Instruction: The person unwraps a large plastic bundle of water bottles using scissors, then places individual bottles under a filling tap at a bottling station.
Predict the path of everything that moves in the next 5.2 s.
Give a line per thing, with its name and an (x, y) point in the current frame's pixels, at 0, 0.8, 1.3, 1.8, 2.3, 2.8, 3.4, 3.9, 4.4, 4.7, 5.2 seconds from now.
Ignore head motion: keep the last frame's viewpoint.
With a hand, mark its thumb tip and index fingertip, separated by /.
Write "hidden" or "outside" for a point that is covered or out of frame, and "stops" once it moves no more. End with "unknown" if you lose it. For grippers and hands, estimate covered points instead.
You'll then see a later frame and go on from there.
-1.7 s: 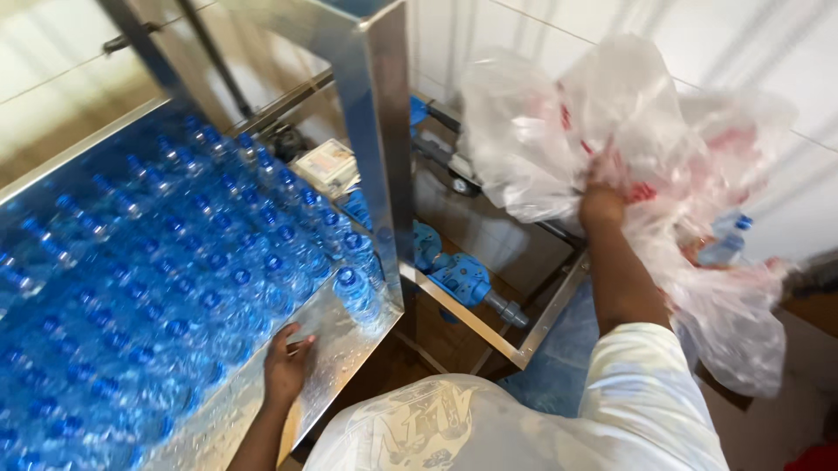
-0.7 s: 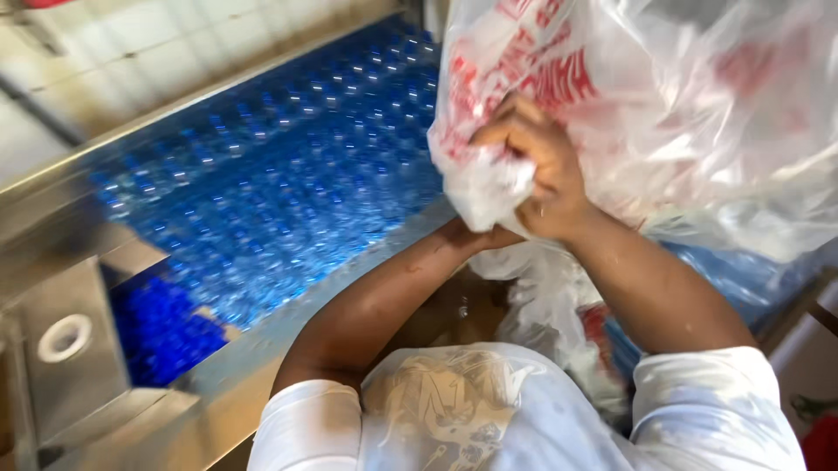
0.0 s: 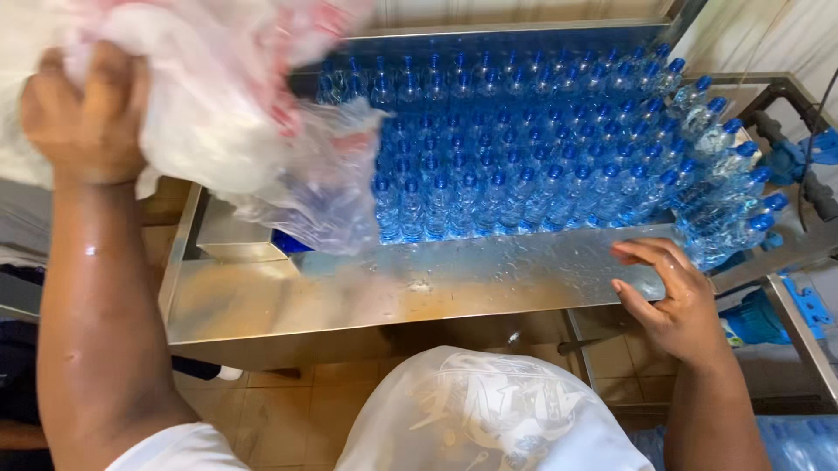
crumpled plastic bag with red print: (209, 98) (152, 180) hidden hidden hidden hidden hidden hidden hidden hidden hidden
plastic-wrapped bundle of bottles: (792, 442) (792, 442) (792, 442) (792, 442) (792, 442) (792, 442) outside outside outside outside outside
left hand: (161, 45)/(134, 30) (107, 198)/(96, 189) unknown
right hand: (617, 287)/(615, 252) (492, 344)/(511, 333) (487, 394)/(513, 373) (598, 453)/(638, 449) outside outside outside outside outside outside outside

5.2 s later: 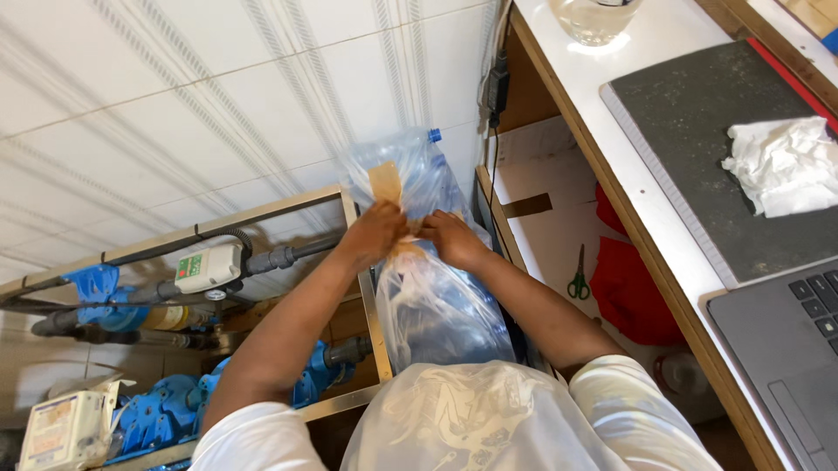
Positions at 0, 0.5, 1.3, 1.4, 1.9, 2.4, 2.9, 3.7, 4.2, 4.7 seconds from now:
plastic-wrapped bundle of bottles: (426, 262) (429, 262) (422, 251) (421, 254) (444, 263) (438, 244) (424, 243) (428, 257) (423, 252) (425, 246)
green-handled scissors: (579, 276) (579, 276) (579, 276) (579, 276) (579, 276) (581, 272) (578, 282) (519, 382) (506, 340) (502, 307)
left hand: (416, 231)/(418, 239) (418, 257)/(400, 256) (405, 322)/(395, 293) (403, 343)/(406, 318) (407, 254)/(393, 242) (411, 297)/(410, 306) (409, 323)/(427, 285) (495, 322)/(491, 316) (496, 323)/(484, 330) (494, 321)/(485, 330)
right hand: (420, 243)/(407, 243) (412, 238)/(397, 244) (419, 294)/(421, 279) (408, 308)/(406, 278) (459, 349)/(434, 328) (576, 291)/(573, 300) (579, 300)/(584, 309) (515, 410)/(515, 404) (522, 335)/(480, 354) (503, 290)/(482, 324)

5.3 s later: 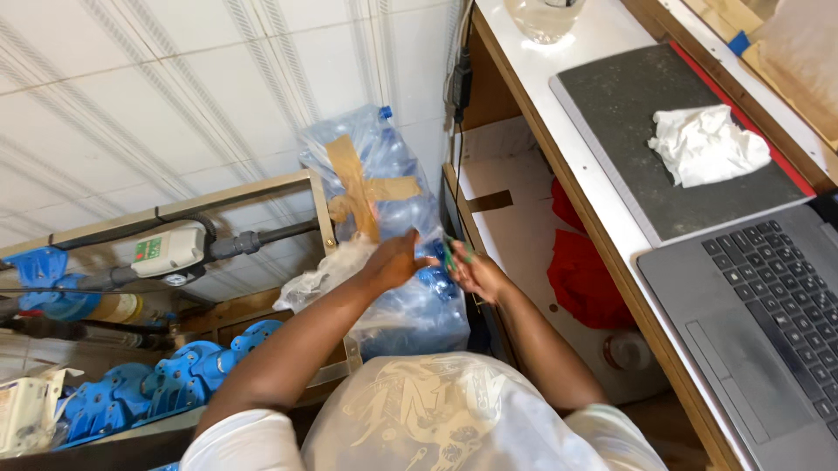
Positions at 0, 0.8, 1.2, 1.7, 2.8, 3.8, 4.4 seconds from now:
green-handled scissors: (452, 250) (440, 227) (428, 211) (436, 198) (424, 180) (410, 159) (420, 137)
left hand: (445, 266)/(422, 247) (436, 221)/(427, 228) (430, 217)/(426, 221) (424, 188)/(418, 186) (412, 188)/(410, 190) (371, 194)/(385, 178) (414, 154)/(394, 116)
right hand: (454, 239)/(453, 267) (447, 206)/(425, 256) (428, 182)/(413, 228) (442, 178)/(424, 223) (422, 169)/(413, 214) (406, 143)/(397, 188) (421, 126)/(412, 169)

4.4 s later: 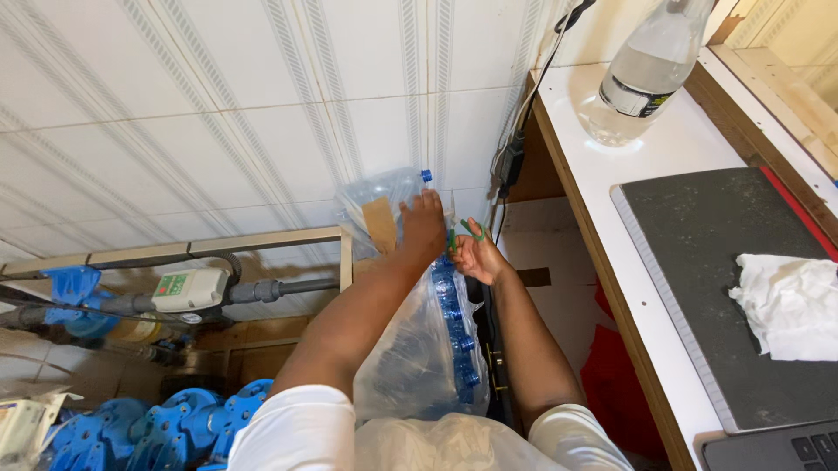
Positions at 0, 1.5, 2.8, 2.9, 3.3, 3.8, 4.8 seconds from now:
green-handled scissors: (458, 225) (443, 225) (445, 230) (444, 232) (466, 185) (457, 232) (463, 176)
left hand: (452, 227)/(438, 186) (441, 209)/(436, 223) (433, 216)/(434, 224) (436, 222)/(435, 228) (421, 223)/(429, 232) (426, 192)/(428, 190) (422, 211)/(426, 218)
right hand: (463, 205)/(447, 246) (441, 192)/(428, 237) (448, 205)/(438, 235) (449, 206)/(436, 238) (462, 176)/(453, 201) (452, 202)/(448, 240) (473, 154)/(450, 187)

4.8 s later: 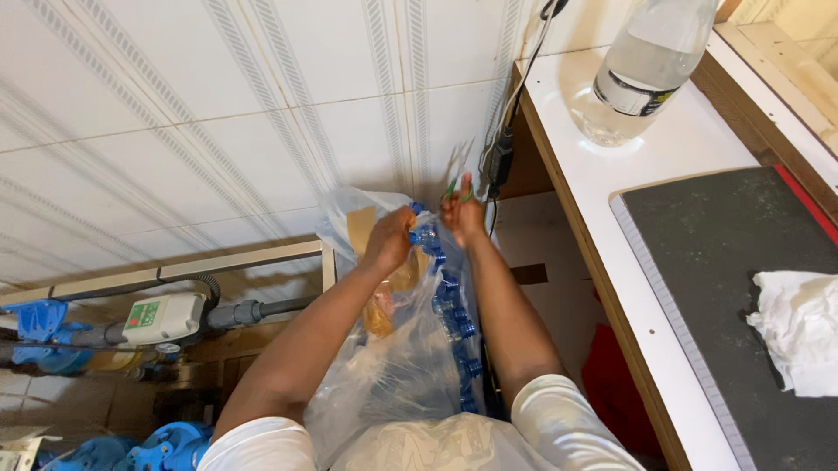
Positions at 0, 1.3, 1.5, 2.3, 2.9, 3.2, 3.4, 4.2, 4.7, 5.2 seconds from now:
plastic-wrapped bundle of bottles: (403, 314) (404, 312) (407, 313) (405, 316) (407, 303) (412, 307) (412, 316) (410, 319) (403, 342) (403, 342)
green-handled scissors: (457, 181) (431, 241) (421, 235) (449, 176) (491, 280) (509, 333) (520, 378) (465, 458) (523, 404) (446, 353)
left hand: (415, 220)/(419, 227) (388, 202)/(394, 210) (398, 209)/(404, 221) (403, 225)/(373, 228) (447, 414)/(440, 360) (389, 391)/(378, 386) (398, 396)/(385, 397) (227, 327)/(246, 332) (284, 325)/(245, 311) (457, 402)/(486, 355)
right hand: (466, 157)/(443, 193) (417, 219)/(414, 246) (418, 206)/(410, 237) (451, 160)/(430, 195) (470, 275)/(496, 272) (492, 328)/(517, 316) (485, 396)/(496, 354) outside/(448, 429) (493, 423)/(501, 388) (439, 407)/(468, 355)

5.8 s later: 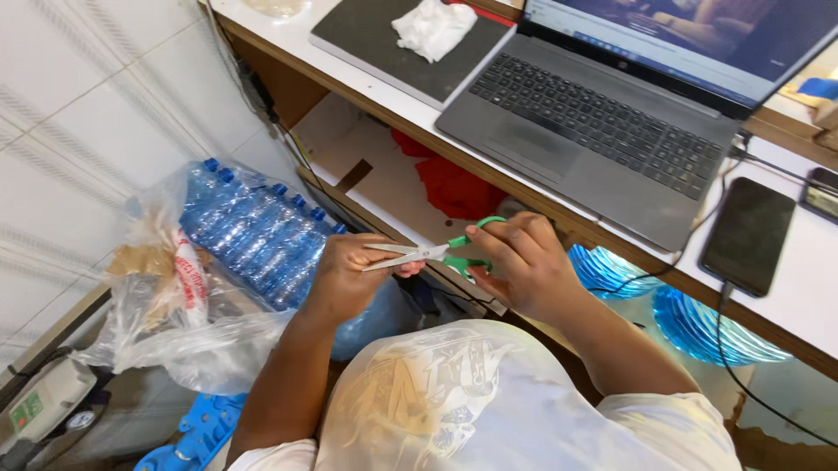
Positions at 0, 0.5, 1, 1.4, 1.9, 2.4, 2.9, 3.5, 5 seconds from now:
plastic-wrapped bundle of bottles: (262, 249) (262, 249) (262, 249) (262, 249) (292, 258) (280, 245) (273, 243) (278, 247) (266, 264)
green-handled scissors: (437, 253) (835, 357) hidden hidden hidden hidden hidden hidden hidden
left hand: (420, 271)/(419, 268) (548, 269)/(554, 260) (445, 235)/(437, 231) (188, 271)/(131, 302) (188, 182)/(155, 171) (153, 156)/(154, 164) (163, 144)/(155, 152) (29, 221)/(41, 232) (146, 276)/(135, 290)
right hand: (465, 271)/(465, 237) outside unknown

